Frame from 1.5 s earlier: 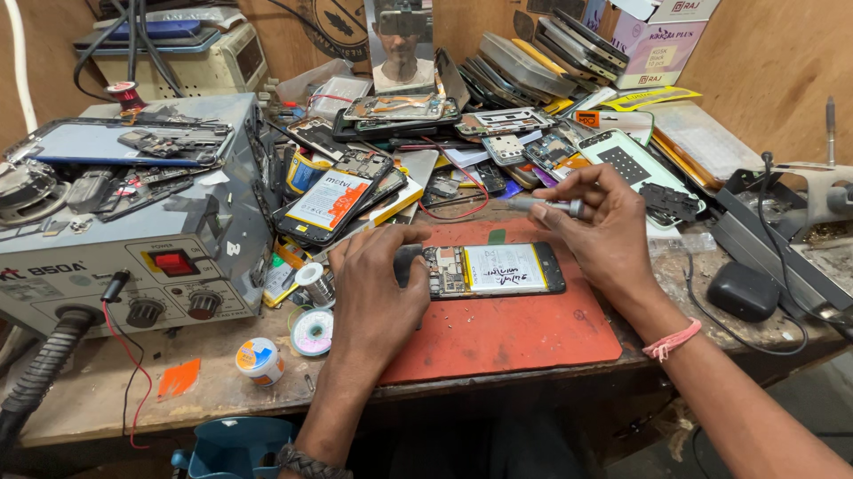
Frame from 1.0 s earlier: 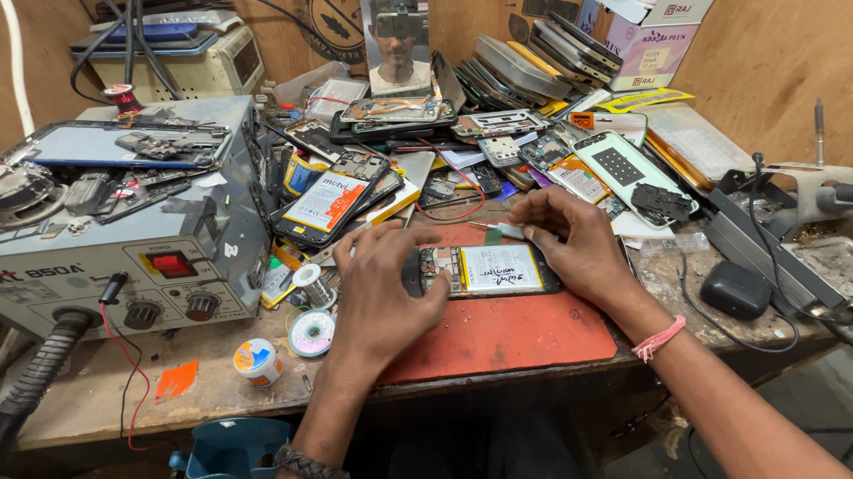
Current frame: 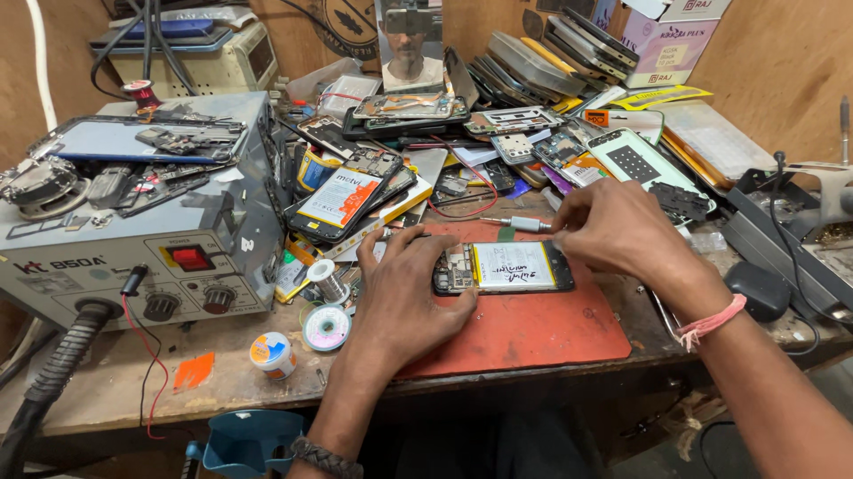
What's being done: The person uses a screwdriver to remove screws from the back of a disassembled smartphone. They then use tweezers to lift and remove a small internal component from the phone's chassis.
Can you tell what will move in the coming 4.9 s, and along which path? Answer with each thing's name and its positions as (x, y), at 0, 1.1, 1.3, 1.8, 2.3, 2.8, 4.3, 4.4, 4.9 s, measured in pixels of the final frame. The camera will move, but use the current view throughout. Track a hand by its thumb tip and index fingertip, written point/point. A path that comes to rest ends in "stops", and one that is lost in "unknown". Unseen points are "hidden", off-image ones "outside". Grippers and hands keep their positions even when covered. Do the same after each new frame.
opened smartphone with exposed battery: (503, 267) (499, 268) (498, 267) (497, 268) (496, 262) (493, 253) (497, 208) stops
black tweezers: (662, 314) (662, 314) (662, 314) (662, 314) (662, 314) (662, 314) (662, 314) (662, 314) (653, 297)
left hand: (470, 296)/(451, 241) (468, 295)/(449, 244) (466, 293)/(449, 245) (465, 293)/(448, 245) (464, 285)/(447, 238) (462, 280)/(438, 216) (498, 212)/(490, 178) stops
right hand: (563, 241)/(569, 233) (538, 247)/(560, 249) (536, 247)/(562, 250) (554, 241)/(558, 243) (547, 285)/(552, 243) (517, 295)/(521, 229) (549, 195)/(564, 162) (584, 175)/(579, 163) (635, 263)/(654, 255)

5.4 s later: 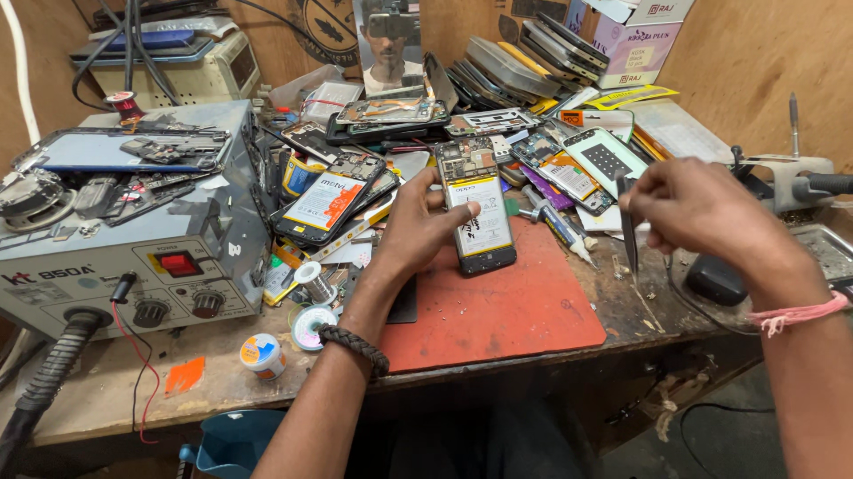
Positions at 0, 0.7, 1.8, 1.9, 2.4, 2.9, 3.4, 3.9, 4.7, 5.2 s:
black tweezers: (628, 229) (518, 209) (529, 186) (530, 187) (531, 195) (533, 199) (534, 208) (533, 221) (524, 201) (492, 192)
left hand: (476, 206)/(465, 177) (473, 217)/(456, 168) (468, 213)/(453, 157) (469, 212)/(453, 157) (467, 211)/(450, 159) stops
right hand: (617, 199)/(634, 210) (515, 193)/(513, 189) (508, 198)/(526, 147) (509, 200)/(523, 155) (510, 202)/(521, 188) (508, 207)/(521, 203) (508, 211)/(526, 211) (504, 222)/(522, 224) (505, 203)/(522, 203) (483, 190)/(486, 186)

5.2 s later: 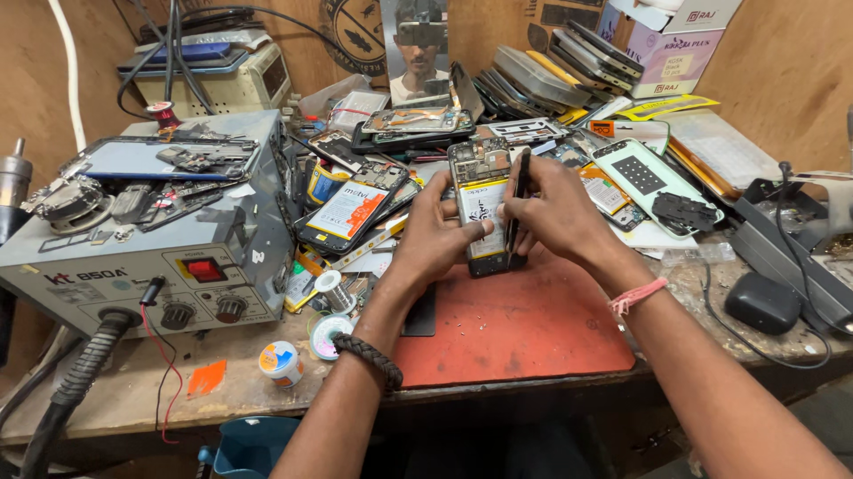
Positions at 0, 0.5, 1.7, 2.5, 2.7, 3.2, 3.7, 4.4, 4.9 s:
opened smartphone with exposed battery: (485, 208) (486, 208) (484, 210) (472, 212) (475, 209) (477, 206) (480, 206) (447, 197) (471, 217)
black tweezers: (517, 206) (521, 217) (567, 213) hidden hidden hidden hidden (549, 240) (549, 240)
left hand: (489, 225)/(474, 175) (489, 225)/(474, 175) (485, 226)/(468, 183) (478, 221)/(458, 185) (479, 221)/(459, 188) (480, 220)/(463, 180) (482, 221)/(465, 181) (435, 184)/(436, 173) (450, 192)/(431, 171)
right hand: (507, 202)/(510, 198) (504, 217)/(519, 207) (555, 207)/(558, 221) (525, 256)/(529, 242) (522, 261)/(531, 240) (515, 255)/(527, 244) (505, 271)/(521, 246) (567, 205)/(560, 200) (554, 228)/(554, 217)

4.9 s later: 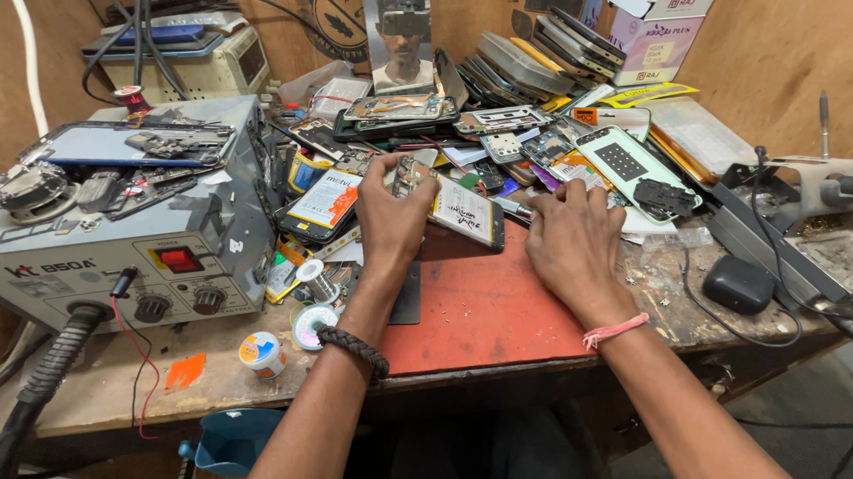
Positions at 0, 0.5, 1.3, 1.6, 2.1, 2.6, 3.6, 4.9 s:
opened smartphone with exposed battery: (453, 208) (471, 224) (479, 248) (477, 250) (477, 249) (477, 251) (462, 257) (489, 256)
silver precision screwdriver: (513, 206) (519, 209) (512, 222) (512, 222) (516, 211) (547, 192) hidden (560, 185)
left hand: (431, 182)/(412, 162) (451, 187)/(446, 170) (477, 227)/(454, 216) (479, 225)/(449, 223) (479, 225)/(450, 221) (463, 213)/(459, 216) (381, 158)/(416, 165) (457, 195)/(443, 201)
right hand: (536, 218)/(536, 207) (543, 208)/(551, 204) (536, 227)/(528, 219) (553, 208)/(539, 207) (531, 225)/(539, 212) (541, 177)/(555, 176) (460, 295)/(473, 232) (562, 193)/(540, 175)

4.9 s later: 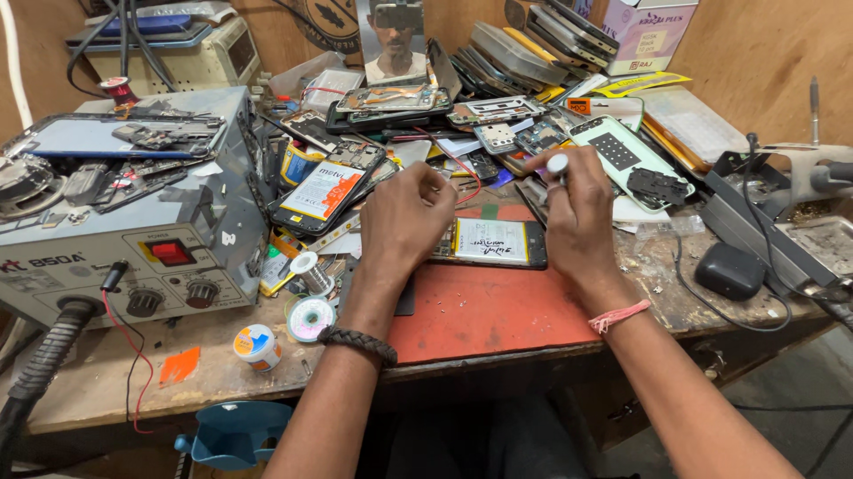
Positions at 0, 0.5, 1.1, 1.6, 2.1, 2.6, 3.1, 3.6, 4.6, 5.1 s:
silver precision screwdriver: (556, 173) (560, 167) (564, 181) (563, 195) (545, 193) (565, 188) (568, 192) (565, 199) (565, 201) (562, 205)
left hand: (451, 184)/(437, 190) (476, 207)/(446, 190) (511, 271)/(488, 216) (511, 271)/(492, 218) (512, 254)/(508, 234) (483, 265)/(462, 257) (478, 244)/(459, 243) (487, 341)/(531, 230) (482, 252)/(483, 221) (484, 252)/(484, 225)
right hand: (557, 181)/(535, 163) (544, 179)/(539, 148) (557, 182)/(589, 123) (564, 192)/(584, 146) (549, 193)/(567, 142) (573, 176)/(600, 140) (572, 177)/(602, 141) (559, 187)/(585, 149) (556, 191)/(581, 151) (552, 196)/(573, 156)

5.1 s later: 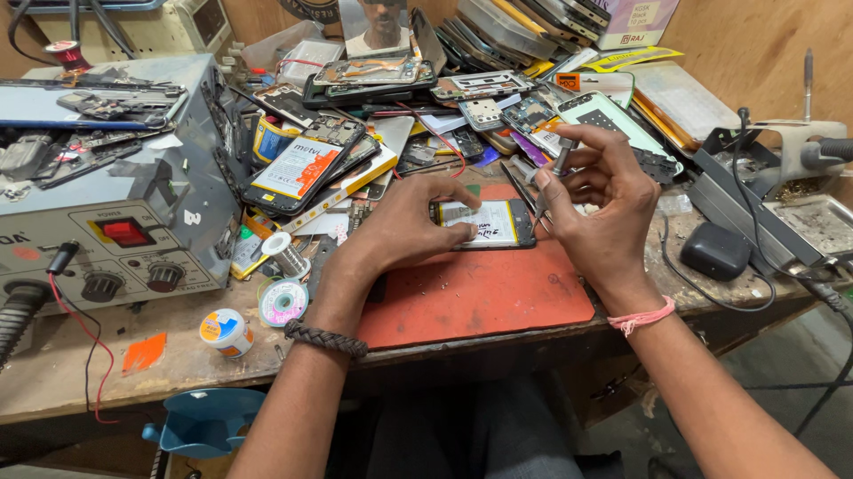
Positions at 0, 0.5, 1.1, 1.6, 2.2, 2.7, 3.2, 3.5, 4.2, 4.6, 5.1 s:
right hand: (541, 174)/(563, 131) (527, 183)/(564, 140) (535, 178)/(565, 141) (543, 179)/(552, 134) (529, 191)/(535, 133) (534, 198)/(530, 137) (531, 188)/(548, 126) (530, 188)/(548, 129) (526, 190)/(546, 132) (517, 188)/(565, 138) (534, 175)/(571, 143)

